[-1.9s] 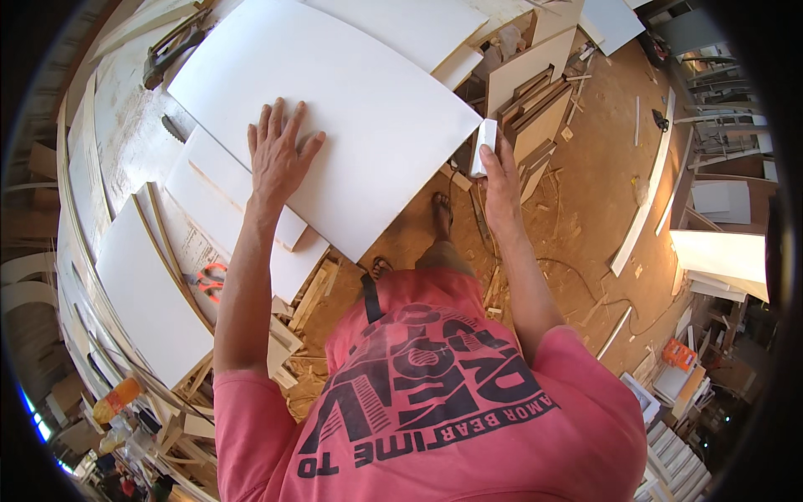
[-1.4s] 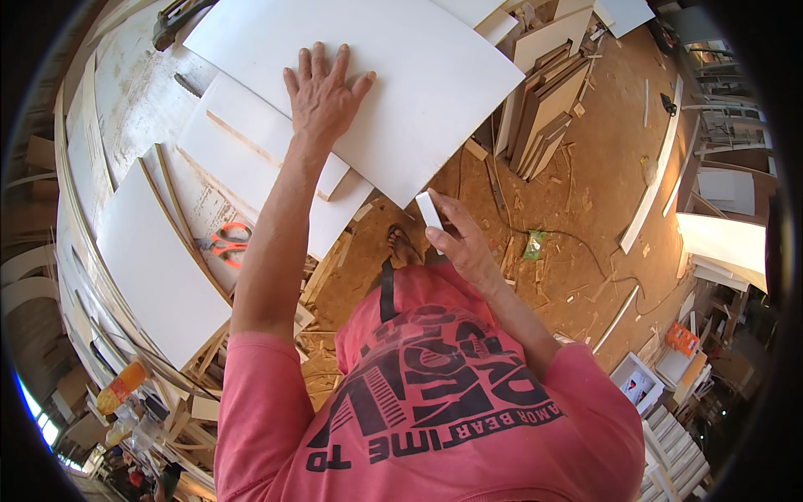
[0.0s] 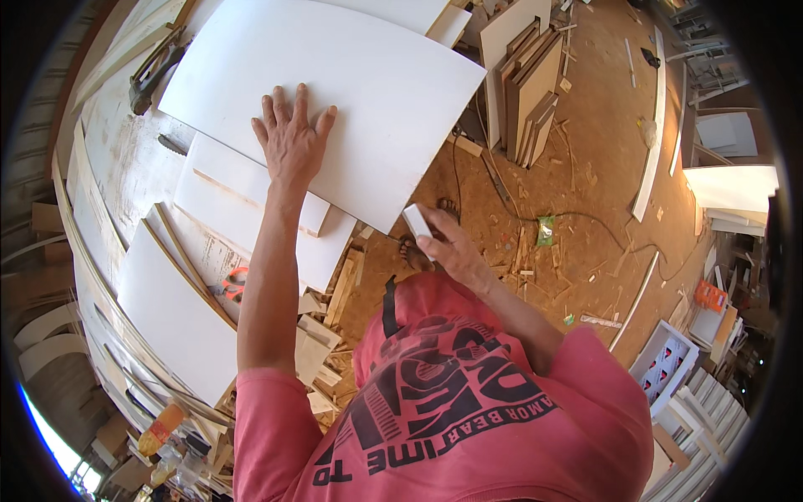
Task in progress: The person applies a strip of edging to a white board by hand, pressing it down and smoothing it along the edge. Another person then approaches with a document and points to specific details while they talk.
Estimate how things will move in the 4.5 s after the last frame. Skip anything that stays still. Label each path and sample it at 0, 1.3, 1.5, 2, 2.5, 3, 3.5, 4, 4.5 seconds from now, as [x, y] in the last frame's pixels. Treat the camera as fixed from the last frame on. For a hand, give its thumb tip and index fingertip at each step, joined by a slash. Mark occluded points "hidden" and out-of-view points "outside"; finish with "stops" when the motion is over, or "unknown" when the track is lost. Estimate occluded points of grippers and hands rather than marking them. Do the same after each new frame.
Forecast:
large white board: [329, 100] [329, 100] [329, 100] [329, 100] [329, 100] [329, 100] [320, 100] [321, 92] [316, 83]
small white block: [418, 226] [409, 244] [423, 223] [470, 71] [349, 247] [376, 247] [372, 267] [395, 229] [347, 279]
right hand: [424, 234]/[419, 207] [415, 262]/[406, 224] [432, 236]/[421, 199] [479, 84]/[458, 51] [390, 249]/[351, 230] [435, 39]/[438, 31] [441, 52]/[446, 57] [441, 49]/[446, 52] [447, 61]/[451, 50]

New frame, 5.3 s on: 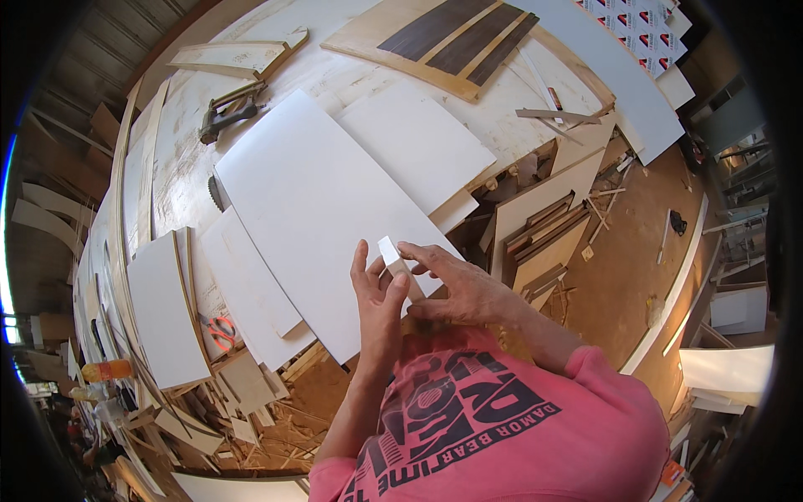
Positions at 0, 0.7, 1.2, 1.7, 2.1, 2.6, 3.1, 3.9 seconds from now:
large white board: [326, 213] [326, 213] [326, 220] [306, 236] [360, 219] stops
small white block: [398, 267] [509, 135] stops
left hand: [402, 276]/[362, 246] [309, 324]/[294, 317] [310, 313]/[310, 313] [272, 330]/[275, 328] [254, 272]/[254, 267] [251, 234]/[252, 228] [245, 250]/[232, 235] [300, 247]/[275, 242]
right hand: [418, 299]/[410, 243] [527, 129]/[539, 113] [416, 189]/[421, 179] [382, 213]/[385, 228] [435, 278]/[422, 266] [374, 310]/[380, 302] [460, 142]/[455, 137] [431, 67]/[426, 70]

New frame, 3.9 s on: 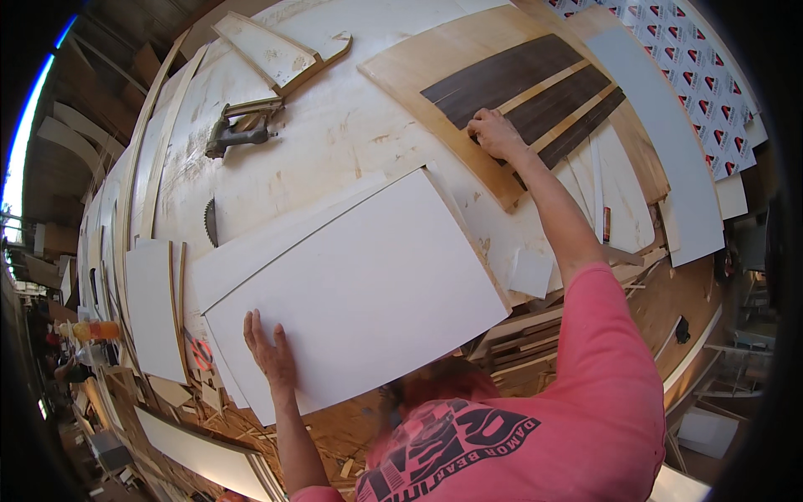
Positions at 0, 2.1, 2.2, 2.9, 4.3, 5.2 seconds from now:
brown edging strip: [517, 90] [388, 197] [393, 239] [372, 394] [373, 365] [364, 379]
left hand: [277, 325]/[255, 312] [286, 398]/[294, 375] [287, 408]/[296, 383] [284, 412]/[294, 408] [285, 398]/[303, 395] [283, 404]/[297, 397]
right hand: [480, 134]/[473, 135] [684, 373]/[691, 348] [655, 385]/[663, 369] [588, 338]/[587, 324] [557, 287]/[555, 269] [542, 291]/[543, 276]

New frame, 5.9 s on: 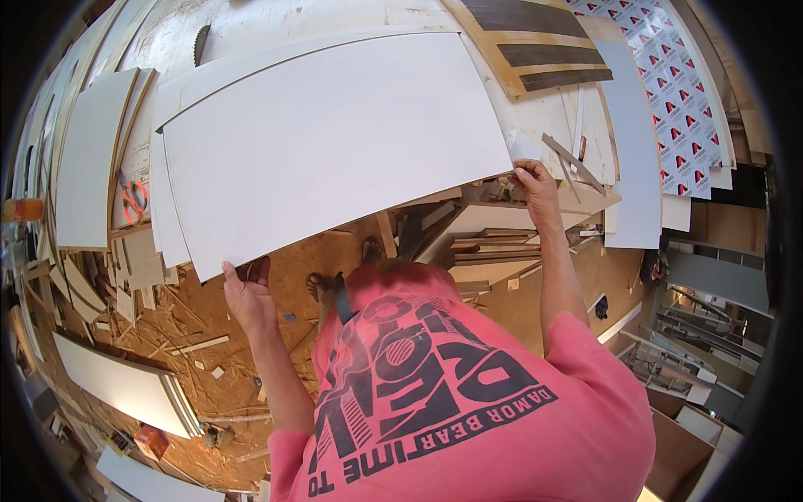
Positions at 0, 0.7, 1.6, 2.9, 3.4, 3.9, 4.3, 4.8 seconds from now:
small white block: [522, 146] [522, 146] [522, 146] [522, 146] [546, 162] [479, 216] [340, 264] [479, 211]
brown edging strip: [370, 213] [364, 215] [365, 217] [347, 242] stops
left hand: [222, 265]/[235, 252] [219, 265]/[231, 251] [217, 264]/[229, 251] [196, 282]/[205, 259] [255, 271]/[267, 270] [306, 127]/[307, 94] stops
right hand: [519, 170]/[517, 162] [517, 168]/[514, 164] [517, 168]/[521, 156] [523, 176]/[530, 164] [530, 165]/[551, 151] [490, 211]/[482, 205] [348, 257]/[366, 244] [497, 206]/[486, 204]

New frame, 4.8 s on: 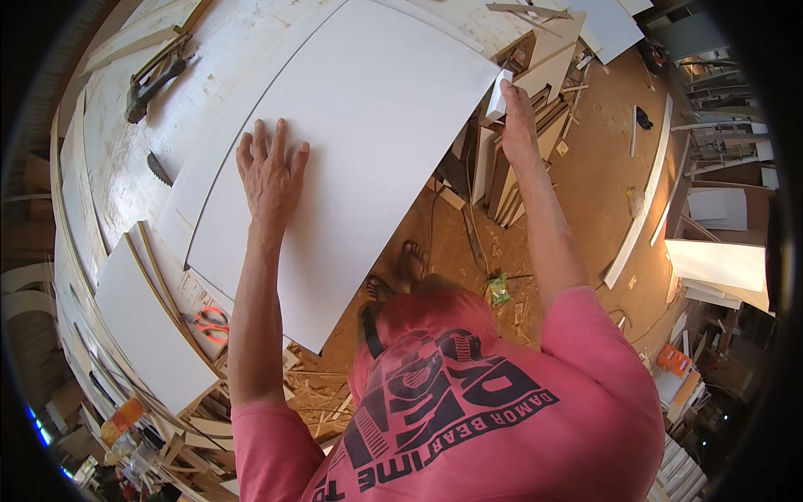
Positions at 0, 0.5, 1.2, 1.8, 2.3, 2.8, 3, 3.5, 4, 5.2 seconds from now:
small white block: [498, 97] [386, 284] [338, 365] [357, 325] [342, 358] [345, 359] [338, 363] [421, 218] [490, 102] [531, 142]
left hand: [302, 148]/[281, 123] [312, 139]/[287, 115] [315, 131]/[288, 108] [317, 134]/[287, 108] [316, 130]/[284, 109] [314, 132]/[284, 109] [314, 134]/[287, 107] [321, 139]/[286, 111] [314, 145]/[280, 119] [385, 246]/[389, 222]
right hand: [507, 83]/[496, 89] [383, 276]/[394, 255] [336, 360]/[345, 336] [362, 311]/[372, 288] [342, 350]/[352, 327] [346, 349]/[350, 326] [336, 355]/[341, 328] [428, 206]/[425, 193] [498, 93]/[490, 92] [534, 134]/[537, 113]

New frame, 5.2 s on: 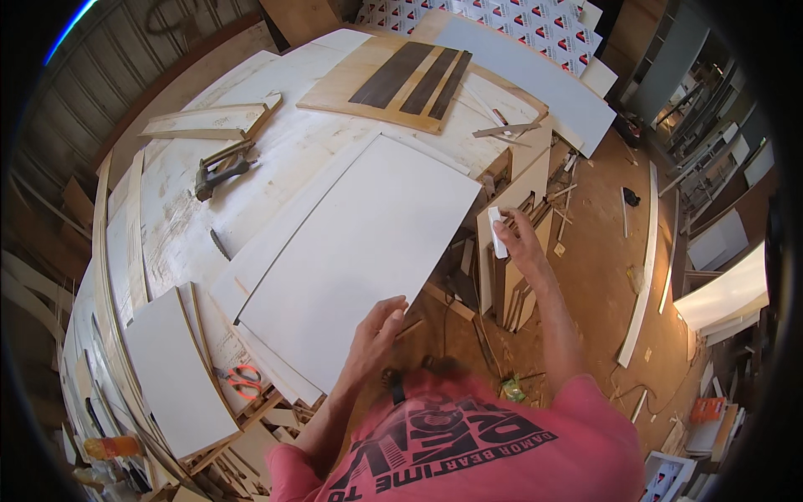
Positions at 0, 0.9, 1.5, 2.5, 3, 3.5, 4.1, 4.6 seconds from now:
large white board: [358, 251] [358, 257] [373, 259] [359, 222] [345, 220] stops
small white block: [498, 232] [427, 154] [466, 137] hidden hidden hidden hidden hidden
brown edging strip: [419, 291] [417, 287] [428, 313] [348, 283] [319, 270] stops
wide dark laminate strip: hidden hidden hidden [148, 451] [148, 451] [148, 451] [141, 479] [153, 457]
thin dark edging strip: hidden hidden hidden hidden [157, 461] [153, 449] [124, 436] [116, 402]
left hand: [399, 313]/[402, 301] [371, 325]/[376, 316] [365, 343]/[360, 331] [279, 242]/[279, 258] [223, 475]/[215, 477] [214, 484]/[208, 484] [180, 458]/[170, 445] [211, 494]/outside
right hand: [497, 225]/[503, 212] [420, 152]/[419, 146] [469, 175]/[463, 174] [479, 255]/[474, 257] [501, 270]/[505, 268] [426, 378]/[428, 370] [214, 439]/[216, 430] [172, 399]/[169, 387]

